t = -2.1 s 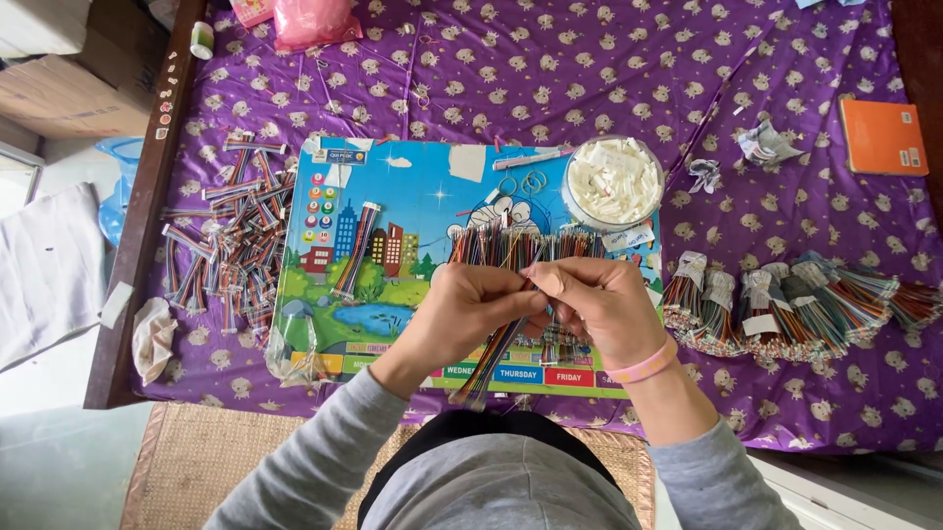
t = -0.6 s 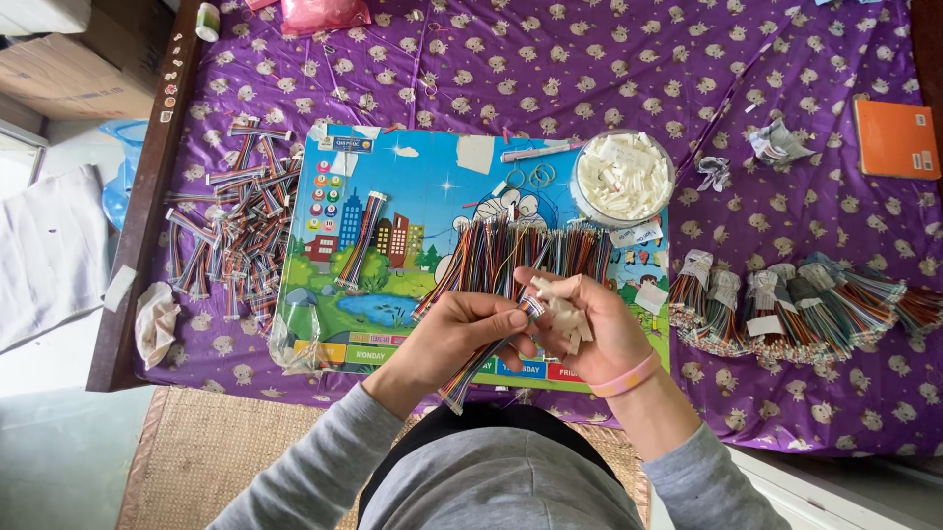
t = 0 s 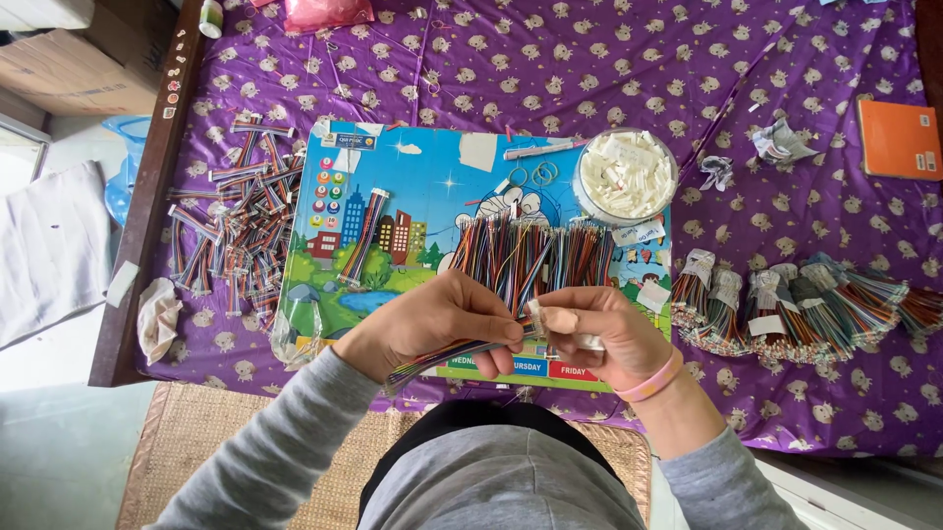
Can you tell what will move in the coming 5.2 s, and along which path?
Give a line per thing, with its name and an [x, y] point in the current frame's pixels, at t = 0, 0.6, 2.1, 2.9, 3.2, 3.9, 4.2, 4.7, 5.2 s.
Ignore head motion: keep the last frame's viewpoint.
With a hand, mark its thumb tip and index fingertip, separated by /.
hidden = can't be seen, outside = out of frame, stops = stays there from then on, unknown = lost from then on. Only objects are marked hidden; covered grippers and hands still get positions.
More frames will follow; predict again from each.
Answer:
multicolored wire harness: [457, 349] [457, 341] [453, 347] [454, 345] [459, 337] [455, 341] [464, 334] [467, 327] [374, 241]
handful of white plastic connectors: [584, 339] [594, 345] [575, 331] [579, 332] [581, 333] [579, 343] [590, 336] [606, 325] [620, 316]
left hand: [523, 337]/[522, 347] [524, 337]/[524, 346] [522, 335]/[517, 350] [518, 330]/[509, 355] [509, 324]/[511, 354] [499, 308]/[500, 326] [513, 308]/[506, 329] [515, 322]/[506, 341] [487, 282]/[470, 284]
right hand: [553, 315]/[534, 306] [558, 327]/[541, 312] [533, 329]/[530, 325] [533, 333]/[530, 323] [536, 326]/[532, 321] [531, 328]/[525, 324] [540, 325]/[534, 320] [535, 320]/[529, 311] [612, 262]/[587, 279]

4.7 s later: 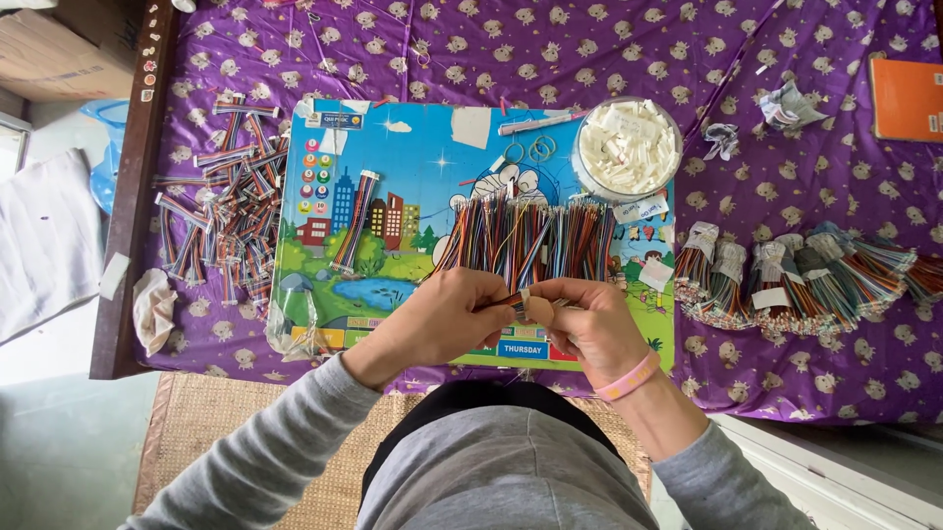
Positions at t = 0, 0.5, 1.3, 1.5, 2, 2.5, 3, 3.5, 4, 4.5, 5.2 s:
multicolored wire harness: [460, 321] [357, 233] stops
multicolored wire harness: hidden hidden [526, 272] [537, 246] [521, 247] [518, 316] [509, 351] [506, 350] [509, 360] [503, 339] [494, 346]
handful of white plastic connectors: [607, 310] [621, 299] [589, 363] [590, 367] [594, 359] [599, 348] [605, 336] [605, 342] [602, 340] [599, 338] [584, 329]
left hand: [511, 312]/[503, 332] [483, 266]/[466, 268] [498, 255]/[525, 284] [495, 249]/[545, 277] [532, 266]/[550, 283] [551, 261]/[557, 280] [575, 308]/[555, 340] [574, 308]/[548, 343] [573, 314]/[553, 346] [553, 300]/[559, 310] [545, 322]/[547, 329]
right hand: [532, 307]/[527, 297] [613, 243]/[587, 262] [564, 330]/[561, 349] [549, 325]/[537, 333] [535, 339]/[534, 340] [574, 318]/[562, 328] [562, 275]/[546, 277] [570, 286]/[550, 278] [551, 283]/[540, 281] [560, 273]/[547, 283] [555, 291]/[541, 272]

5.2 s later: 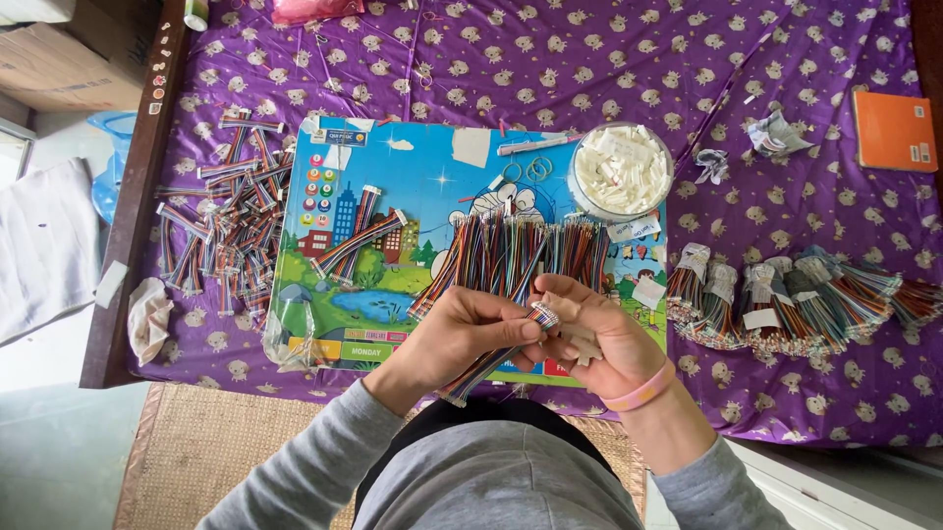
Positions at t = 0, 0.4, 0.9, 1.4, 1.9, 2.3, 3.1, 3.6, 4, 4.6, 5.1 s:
multicolored wire harness: [492, 358] [475, 359] [457, 353] [460, 354] [458, 355] [455, 353] [459, 356] [457, 357] [458, 352] [468, 318] [462, 303]
left hand: [542, 334]/[543, 341] [543, 349]/[544, 351] [527, 348]/[527, 350] [531, 357]/[531, 358] [531, 357]/[531, 356] [528, 357]/[528, 355] [525, 345]/[523, 354] [519, 342]/[518, 356] [512, 345]/[514, 366] [528, 319]/[518, 303] [511, 305]/[517, 305]
right hand: [551, 305]/[538, 287] [552, 328]/[534, 320] [565, 331]/[548, 316] [566, 332]/[549, 316] [569, 337]/[552, 319] [563, 338]/[547, 321] [553, 333]/[544, 324] [541, 332]/[535, 326] [533, 341]/[526, 336] [558, 312]/[547, 305] [554, 304]/[540, 305]

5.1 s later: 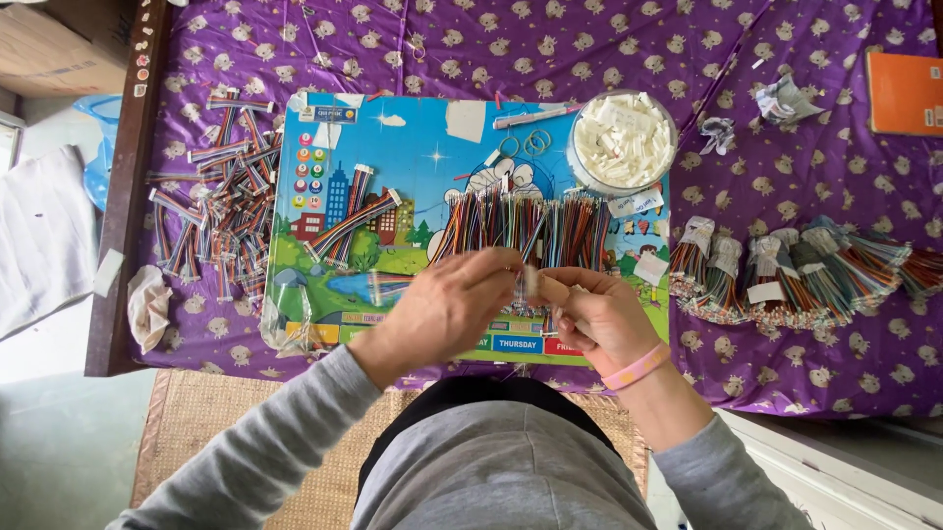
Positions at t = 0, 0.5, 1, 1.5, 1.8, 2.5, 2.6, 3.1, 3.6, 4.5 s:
multicolored wire harness: [454, 284] [362, 213] stops
multicolored wire harness: hidden hidden [497, 252] [516, 209] [494, 224] [512, 326] [498, 333] [480, 339] [472, 333] [456, 344]
handful of white plastic connectors: hidden [598, 317] [564, 345] hidden hidden hidden hidden hidden [570, 324] hidden
left hand: [506, 284]/[513, 285] [510, 301]/[479, 287] [507, 277]/[531, 289] [544, 275]/[540, 300] [528, 243]/[540, 255] [562, 273]/[559, 285] [559, 284]/[555, 302] [543, 294]/[543, 320] [522, 287]/[526, 299] [519, 328]/[523, 333]
right hand: [551, 283]/[536, 284] [581, 266]/[560, 276] [527, 299]/[499, 299] [537, 298]/[523, 297] [531, 297]/[528, 305] [545, 242]/[526, 247] [542, 244]/[524, 249] [545, 257]/[526, 266] [549, 246]/[517, 267] [543, 319]/[527, 308]

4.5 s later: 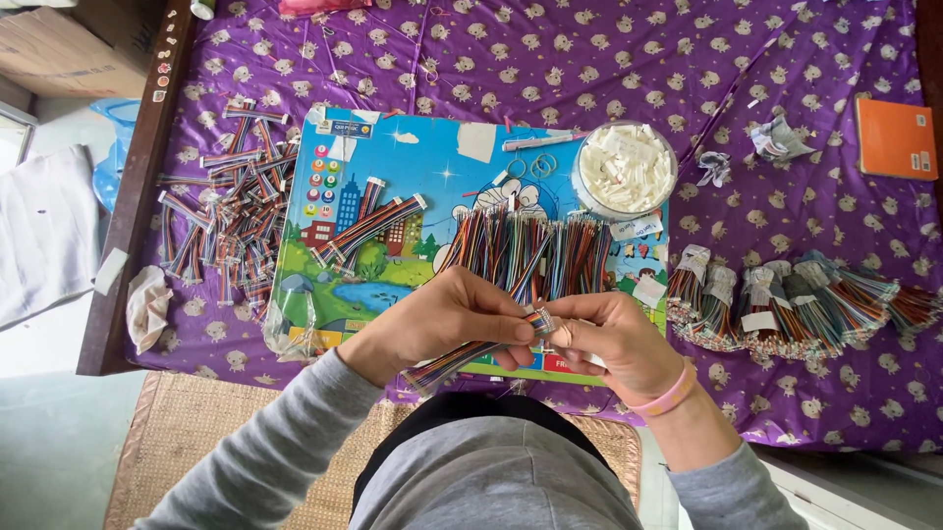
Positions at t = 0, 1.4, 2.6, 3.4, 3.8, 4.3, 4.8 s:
multicolored wire harness: [470, 350] [455, 359] [456, 342] [372, 252] stops
multicolored wire harness: hidden hidden hidden hidden [512, 263] [547, 233] [515, 251]
handful of white plastic connectors: hidden [592, 335] [576, 326] [565, 353] [560, 366] hidden hidden
left hand: [533, 338]/[536, 342] [525, 347]/[525, 356] [513, 323]/[517, 351] [501, 278]/[486, 292] [525, 277]/[537, 303] [549, 309]/[543, 334] [517, 220]/[535, 233]
right hand: [552, 332]/[537, 321] [543, 339]/[537, 326] [533, 326]/[529, 318] [537, 306]/[524, 317] [520, 314]/[521, 340] [543, 323]/[536, 325] [550, 340]/[539, 342]

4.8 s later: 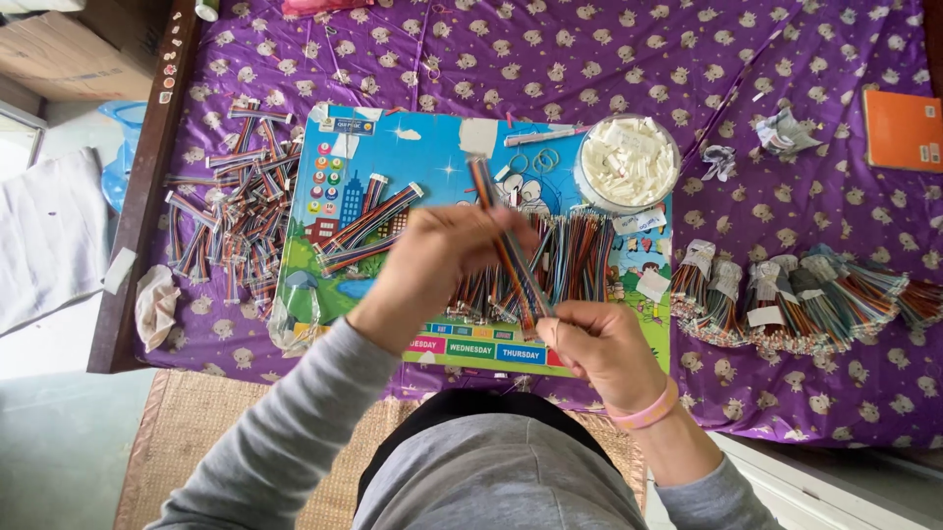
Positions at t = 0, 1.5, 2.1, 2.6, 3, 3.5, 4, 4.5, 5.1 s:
multicolored wire harness: [508, 243] [502, 341] [488, 316] [476, 339] [465, 332] [452, 332] stops
handful of white plastic connectors: hidden hidden [570, 303] [568, 323] [572, 338] [594, 341] [595, 341] [596, 343] [586, 340]
left hand: [509, 211]/[527, 223] [557, 296]/[536, 327] [519, 273]/[529, 285] [528, 308]/[532, 322] [517, 307]/[522, 320] [517, 330]/[515, 337] stops
right hand: [546, 332]/[535, 334] [548, 273]/[536, 275] [575, 251]/[531, 245] [545, 283]/[525, 268] [536, 318]/[528, 304] [554, 322]/[536, 307] [555, 322]/[537, 305] [554, 323]/[535, 306] [545, 322]/[534, 307]

